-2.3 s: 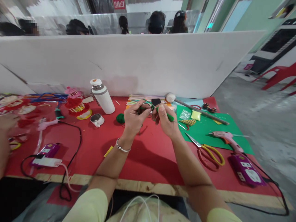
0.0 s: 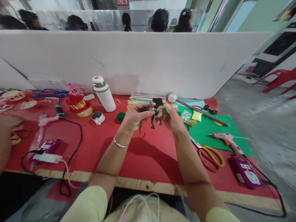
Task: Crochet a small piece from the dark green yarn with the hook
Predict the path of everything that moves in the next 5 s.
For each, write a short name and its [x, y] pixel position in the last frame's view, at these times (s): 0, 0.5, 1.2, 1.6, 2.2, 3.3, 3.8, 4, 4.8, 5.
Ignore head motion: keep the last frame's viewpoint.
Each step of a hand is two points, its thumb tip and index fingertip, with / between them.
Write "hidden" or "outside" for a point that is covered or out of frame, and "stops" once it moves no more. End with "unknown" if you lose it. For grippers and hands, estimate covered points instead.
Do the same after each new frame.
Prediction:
green-handled crochet hook: [167, 112] [166, 111] [170, 115] [173, 118] [167, 116] [168, 116] [173, 117] [173, 118] [163, 123] [160, 122]
dark green crocheted chain: [153, 120] [150, 120] [151, 125] [150, 125] [144, 109] [152, 122] [155, 121] [154, 121] [150, 110] [151, 109]
left hand: [156, 114]/[155, 104] [154, 110]/[153, 103] [150, 113]/[152, 106] [148, 115]/[153, 108] [151, 107]/[150, 105] [147, 117]/[148, 113] [148, 116]/[150, 112] [148, 115]/[150, 112] [150, 108]/[147, 103] [150, 107]/[148, 102]
right hand: [166, 104]/[158, 116] [166, 103]/[156, 114] [169, 115]/[156, 116] [165, 119]/[158, 119] [158, 109]/[151, 116] [160, 109]/[156, 120] [161, 111]/[155, 121] [160, 111]/[156, 123] [153, 115]/[150, 114] [151, 115]/[150, 111]

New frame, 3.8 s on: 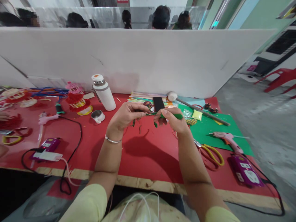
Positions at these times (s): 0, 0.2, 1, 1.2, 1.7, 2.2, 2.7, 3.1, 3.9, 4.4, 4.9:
green-handled crochet hook: [173, 115] [173, 117] [163, 122] [160, 121] [163, 121] [166, 119] [169, 121] [167, 114] [172, 118] [182, 129] [183, 135]
dark green crocheted chain: [155, 120] [154, 120] [150, 108] [151, 108] [151, 108] [151, 114] [152, 118] [148, 128] [151, 120] [162, 134] [161, 132]
left hand: [148, 114]/[149, 111] [148, 114]/[150, 110] [149, 106]/[147, 101] [150, 105]/[148, 101] [151, 106]/[149, 100] [149, 111]/[149, 106] [145, 114]/[145, 111] [153, 112]/[152, 110] [154, 107]/[152, 101] [165, 119]/[162, 108] [161, 119]/[159, 112]
right hand: [161, 109]/[155, 120] [160, 110]/[155, 121] [153, 113]/[150, 113] [151, 114]/[150, 110] [155, 113]/[152, 110] [152, 121]/[150, 113] [158, 118]/[153, 121] [166, 107]/[157, 117] [167, 109]/[156, 116] [178, 118]/[165, 125] [178, 123]/[163, 128]

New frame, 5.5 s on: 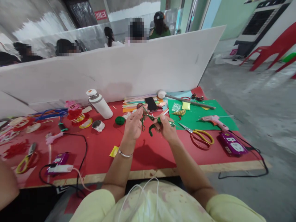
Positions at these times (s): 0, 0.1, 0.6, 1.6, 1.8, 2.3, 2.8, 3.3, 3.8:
green-handled crochet hook: [166, 122] [167, 122] [167, 124] [166, 127] [167, 127] [163, 128] [162, 132] [164, 131] [166, 133]
dark green crocheted chain: [151, 127] [151, 127] [151, 128] [151, 127] [153, 128] [152, 119] [153, 122] [152, 124] [152, 127]
left hand: [143, 110]/[147, 108] [147, 114]/[148, 107] [149, 117]/[146, 110] [151, 118]/[148, 110] [152, 119]/[149, 111] [152, 119]/[148, 109] [153, 120]/[151, 112] [147, 123]/[148, 114] [145, 124]/[148, 117]
right hand: [161, 114]/[153, 123] [161, 114]/[153, 122] [161, 116]/[153, 123] [160, 119]/[152, 124] [162, 120]/[154, 123] [156, 123]/[151, 124] [155, 128]/[152, 124] [154, 132]/[152, 126] [158, 129]/[152, 129]

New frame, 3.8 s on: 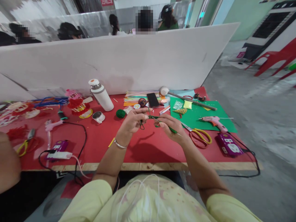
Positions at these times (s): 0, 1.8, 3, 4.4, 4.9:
green-handled crochet hook: [169, 128] [167, 126] [179, 128] [170, 127] [169, 127]
dark green crocheted chain: [155, 121] [150, 123] [151, 128] [151, 123] [151, 123]
right hand: [160, 124]/[155, 123] [165, 126]/[152, 122] [170, 125]/[163, 128] [162, 119]/[155, 123] [162, 120]/[155, 123]

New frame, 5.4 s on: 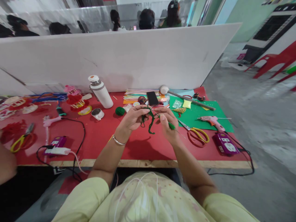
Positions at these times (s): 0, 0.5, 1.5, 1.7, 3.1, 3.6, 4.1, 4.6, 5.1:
green-handled crochet hook: [168, 123] [167, 123] [167, 120] [166, 120] [166, 117] [167, 119] [167, 121] [159, 125] [158, 125]
dark green crocheted chain: [152, 121] [152, 120] [154, 115] [154, 117] [149, 117] [152, 115] [149, 112] [152, 114] [152, 113]
right hand: [162, 115]/[154, 119] [161, 115]/[154, 119] [163, 111]/[155, 118] [163, 111]/[155, 118] [166, 110]/[156, 115] [162, 114]/[155, 119] [160, 116]/[155, 121] [151, 124]/[151, 118] [151, 122]/[151, 115]

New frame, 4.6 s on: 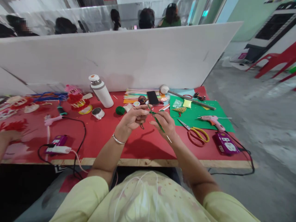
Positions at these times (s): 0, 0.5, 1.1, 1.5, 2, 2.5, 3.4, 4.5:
green-handled crochet hook: [159, 125] [158, 124] [169, 124] [168, 120] [167, 122] [167, 121] [164, 126] [167, 127]
dark green crocheted chain: [152, 113] [152, 112] [153, 117] [152, 121] [156, 121] [156, 119] [155, 118] [160, 116]
left hand: [149, 114]/[151, 107] [149, 113]/[152, 106] [148, 116]/[149, 112] [156, 114]/[157, 107] [156, 114]/[156, 107] [157, 112]/[154, 106] [153, 117]/[154, 110] [160, 113]/[159, 109]
right hand: [151, 123]/[151, 117] [151, 121]/[151, 114] [160, 122]/[155, 122] [166, 114]/[157, 119] [165, 115]/[157, 119] [165, 115]/[157, 119] [156, 128]/[154, 120] [162, 118]/[158, 119]

